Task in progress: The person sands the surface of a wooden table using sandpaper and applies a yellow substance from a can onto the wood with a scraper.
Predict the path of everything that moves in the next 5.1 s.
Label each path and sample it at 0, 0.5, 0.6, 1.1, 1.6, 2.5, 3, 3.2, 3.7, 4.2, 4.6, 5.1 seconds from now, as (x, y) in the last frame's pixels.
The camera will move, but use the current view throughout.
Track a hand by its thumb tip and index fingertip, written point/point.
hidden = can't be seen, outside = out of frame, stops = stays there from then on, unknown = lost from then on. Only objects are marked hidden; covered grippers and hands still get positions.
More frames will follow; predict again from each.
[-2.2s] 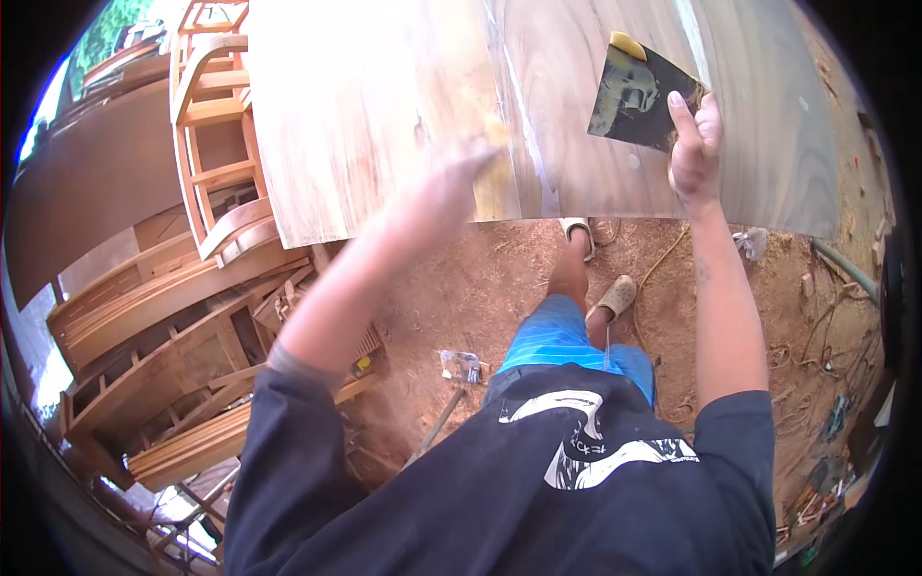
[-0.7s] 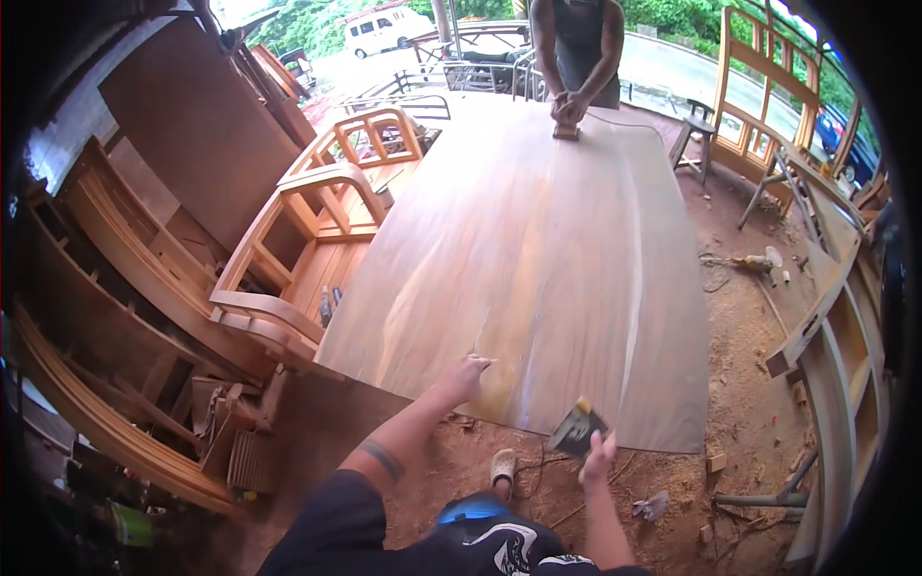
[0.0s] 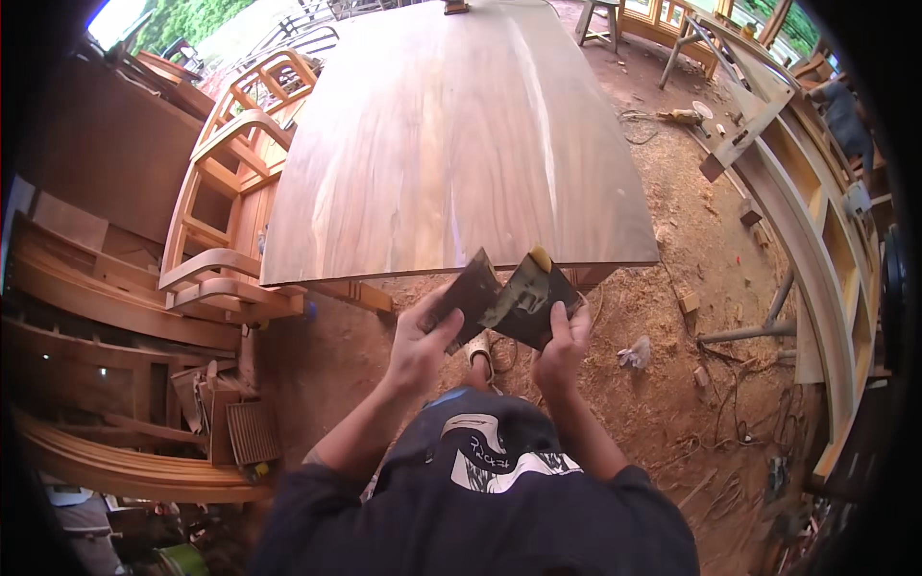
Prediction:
dark metal scraper smeared with putty: (533, 302) (540, 321) (542, 324) (543, 329) (512, 350) (525, 351) (521, 365) (521, 325) (488, 143) (530, 116) (535, 123) (538, 125)
flat steel scraper with yellow edge: (464, 300) (454, 337) (472, 368) (419, 327) (424, 344) (468, 335) (484, 294) (471, 251) (461, 116) (442, 56) stops
left hand: (458, 311)/(467, 279) (455, 359)/(471, 324) (463, 369)/(478, 343) (421, 326)/(412, 328) (425, 347)/(420, 345) (457, 341)/(485, 325) (478, 345)/(493, 337) (480, 298)/(489, 295) (440, 118)/(465, 122) (445, 58)/(452, 60) (442, 65)/(449, 64) (437, 55)/(447, 60)
right hand: (559, 299)/(560, 286) (570, 316)/(571, 302) (572, 319)/(574, 304) (571, 326)/(581, 307) (539, 342)/(549, 327) (552, 339)/(557, 325) (535, 343)/(531, 324) (538, 300)/(534, 281) (501, 127)/(500, 122) (541, 110)/(542, 107) (552, 115)/(553, 113) (553, 119)/(555, 116)

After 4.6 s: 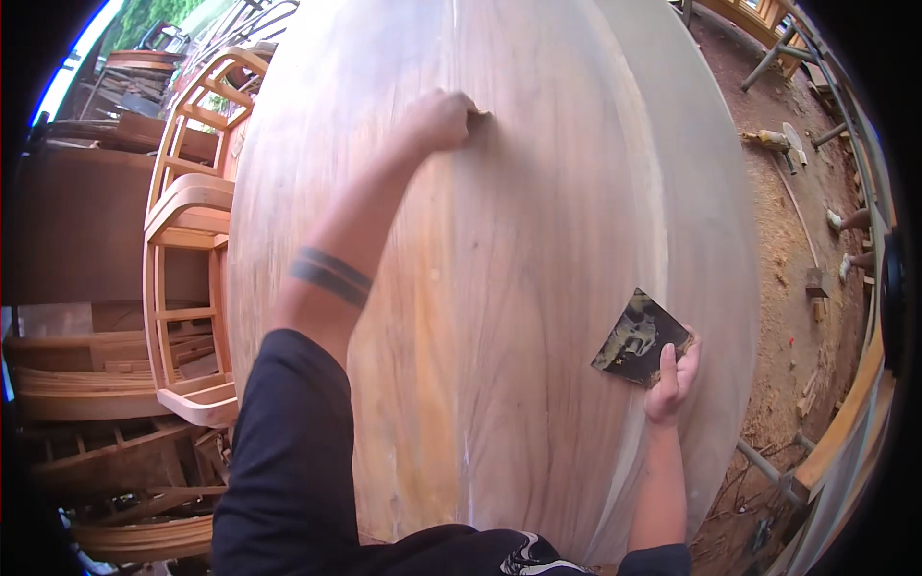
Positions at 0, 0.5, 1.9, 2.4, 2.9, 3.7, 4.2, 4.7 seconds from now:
dark metal scraper smeared with putty: (641, 341) (644, 343) (647, 350) (648, 341) (652, 343) (673, 371) (677, 389) (655, 400)
flat steel scraper with yellow edge: (474, 121) (471, 107) (500, 111) (482, 396) (474, 129) (459, 483) (507, 137) (499, 393)
left hand: (465, 125)/(481, 115) (452, 100)/(476, 104) (471, 100)/(503, 110) (474, 388)/(509, 376) (467, 123)/(505, 130) (455, 466)/(486, 454) (502, 126)/(533, 131) (470, 402)/(504, 386)
right hand: (676, 342)/(678, 322) (673, 346)/(677, 325) (677, 350)/(682, 330) (677, 343)/(681, 322) (683, 346)/(687, 324) (704, 379)/(707, 363) (701, 395)/(709, 370) (683, 406)/(686, 390)

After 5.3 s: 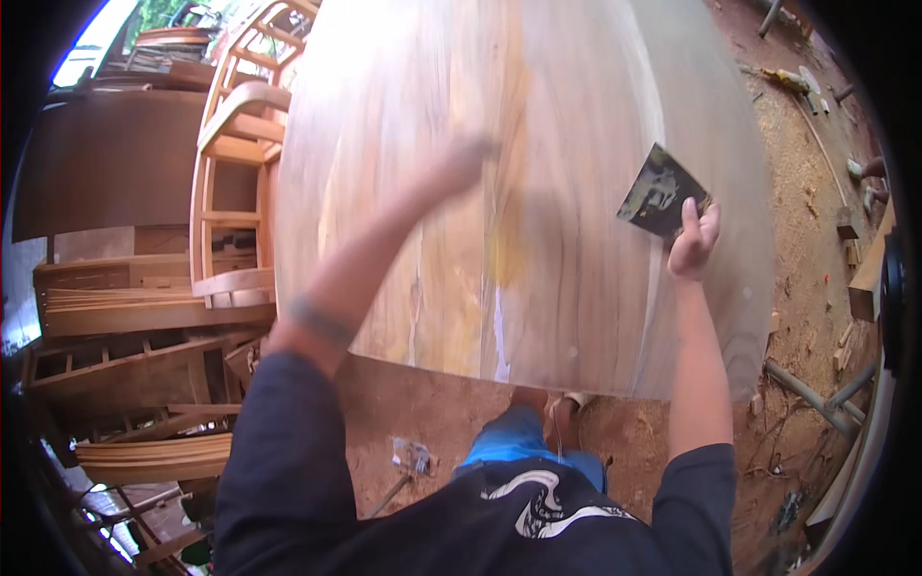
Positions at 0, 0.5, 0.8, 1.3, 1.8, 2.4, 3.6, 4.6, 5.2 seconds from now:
dark metal scraper smeared with putty: (663, 194) (671, 186) stops
flat steel scraper with yellow edge: (478, 151) (514, 252) (486, 373) (507, 201) (481, 237) (491, 217) (475, 233) (455, 345) (452, 358)
left hand: (471, 166)/(509, 154) (490, 263)/(517, 251) (495, 388)/(515, 367) (476, 213)/(506, 204) (485, 258)/(498, 239) (464, 232)/(491, 218) (456, 243)/(494, 227) (440, 366)/(464, 340) (452, 374)/(473, 345)
right hand: (696, 198)/(694, 189) (696, 184)/(698, 171) (697, 179)/(697, 171) (697, 181)/(698, 175) (695, 181)/(699, 171) (699, 180)/(702, 165) (697, 186)/(699, 187) (692, 168)/(695, 166) (700, 173)/(701, 170)

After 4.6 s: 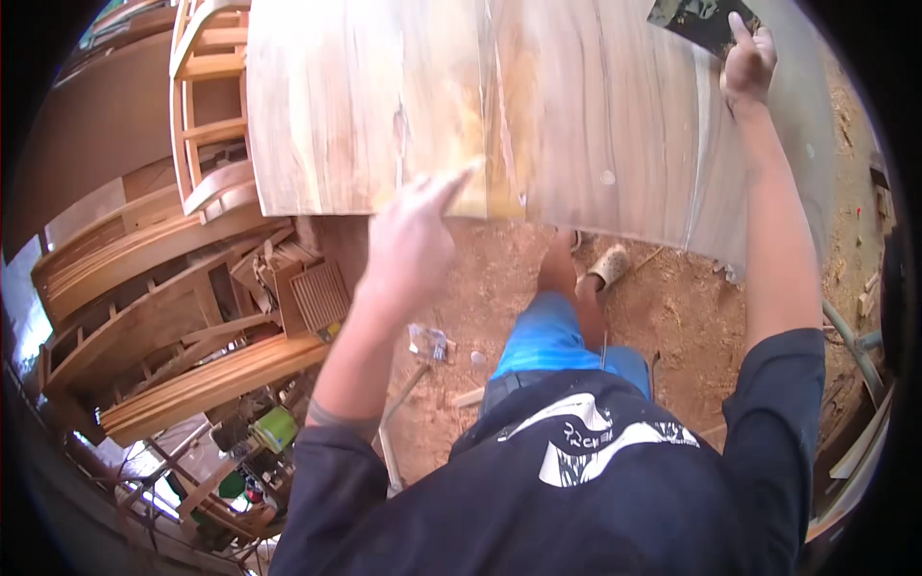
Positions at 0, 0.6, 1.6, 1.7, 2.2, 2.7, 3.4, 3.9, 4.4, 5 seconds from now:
dark metal scraper smeared with putty: (700, 16) (697, 17) (698, 15) (699, 13) (704, 14) (699, 20) (689, 16) (688, 11) (688, 11) (681, 12)
flat steel scraper with yellow edge: (449, 184) (445, 198) (443, 204) (457, 220) (466, 208) (516, 227) (504, 231) (481, 223) (422, 233) (435, 221)
left hand: (432, 213)/(461, 178) (447, 219)/(472, 181) (460, 239)/(477, 193) (480, 245)/(496, 199) (476, 234)/(490, 187) (510, 233)/(542, 199) (519, 248)/(536, 222) (506, 230)/(490, 198) (440, 256)/(430, 214) (448, 241)/(450, 201)

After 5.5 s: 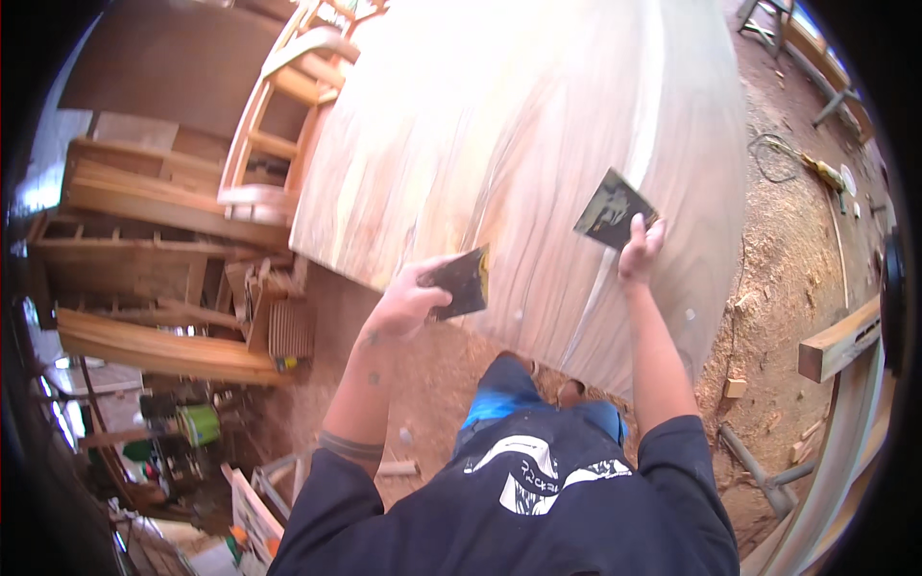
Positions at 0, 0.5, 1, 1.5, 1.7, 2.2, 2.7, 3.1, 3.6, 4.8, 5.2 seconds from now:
dark metal scraper smeared with putty: (615, 212) (639, 194) (642, 206) (636, 198) (636, 200) (638, 201) (636, 197) (628, 191) (632, 193) (639, 181) (631, 177)
flat steel scraper with yellow edge: (458, 284) (532, 46) (581, 56) (582, 41) (568, 92) (571, 74) (576, 44) (537, 70) (573, 56) (554, 163) (512, 122)
left hand: (444, 298)/(470, 259) (517, 52)/(550, 49) (560, 42)/(585, 45) (563, 29)/(585, 40) (546, 77)/(571, 91) (555, 60)/(573, 62) (561, 39)/(578, 46) (534, 70)/(553, 77) (562, 48)/(578, 57) (530, 160)/(549, 163) (505, 132)/(529, 133)
right hand: (638, 209)/(641, 203) (660, 192)/(665, 186) (663, 209)/(671, 201) (660, 200)/(666, 195) (659, 203)/(666, 196) (660, 206)/(667, 199) (660, 201)/(667, 192) (656, 197)/(664, 191) (660, 195)/(668, 188) (662, 180)/(667, 173) (656, 178)/(661, 173)

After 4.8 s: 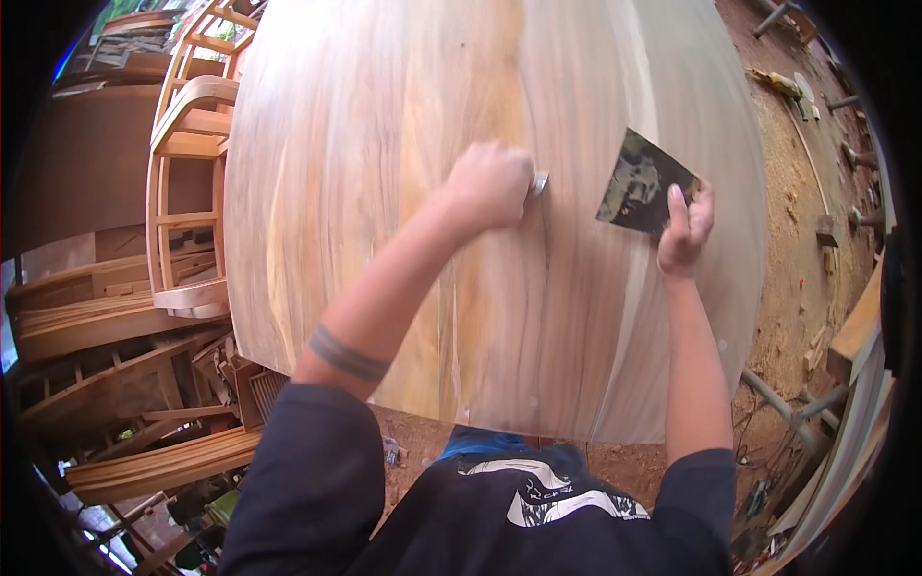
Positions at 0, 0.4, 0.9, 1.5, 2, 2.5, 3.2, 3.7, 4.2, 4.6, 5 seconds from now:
dark metal scraper smeared with putty: (645, 186) (635, 182) (638, 183) (647, 177) (650, 175) (642, 175) (648, 171) (647, 169) (647, 174) (664, 178) (660, 175)
flat steel scraper with yellow edge: (530, 184) (460, 142) (464, 131) (481, 349) (475, 240) (474, 128) (483, 216) (505, 177) (474, 293) (474, 384) (485, 272)
left hand: (499, 191)/(522, 184) (454, 163)/(487, 151) (457, 151)/(483, 139) (478, 350)/(501, 328) (466, 254)/(496, 231) (443, 130)/(475, 126) (482, 238)/(503, 218) (478, 177)/(499, 175) (453, 308)/(492, 288) (469, 385)/(492, 357) (474, 293)/(497, 279)
right hand: (677, 183)/(679, 169) (669, 181)/(671, 170) (673, 183)/(674, 171) (677, 175)/(678, 167) (679, 173)/(680, 163) (675, 172)/(677, 161) (678, 168)/(679, 161) (676, 167)/(678, 160) (676, 169)/(679, 163) (691, 175)/(692, 170) (694, 173)/(697, 164)

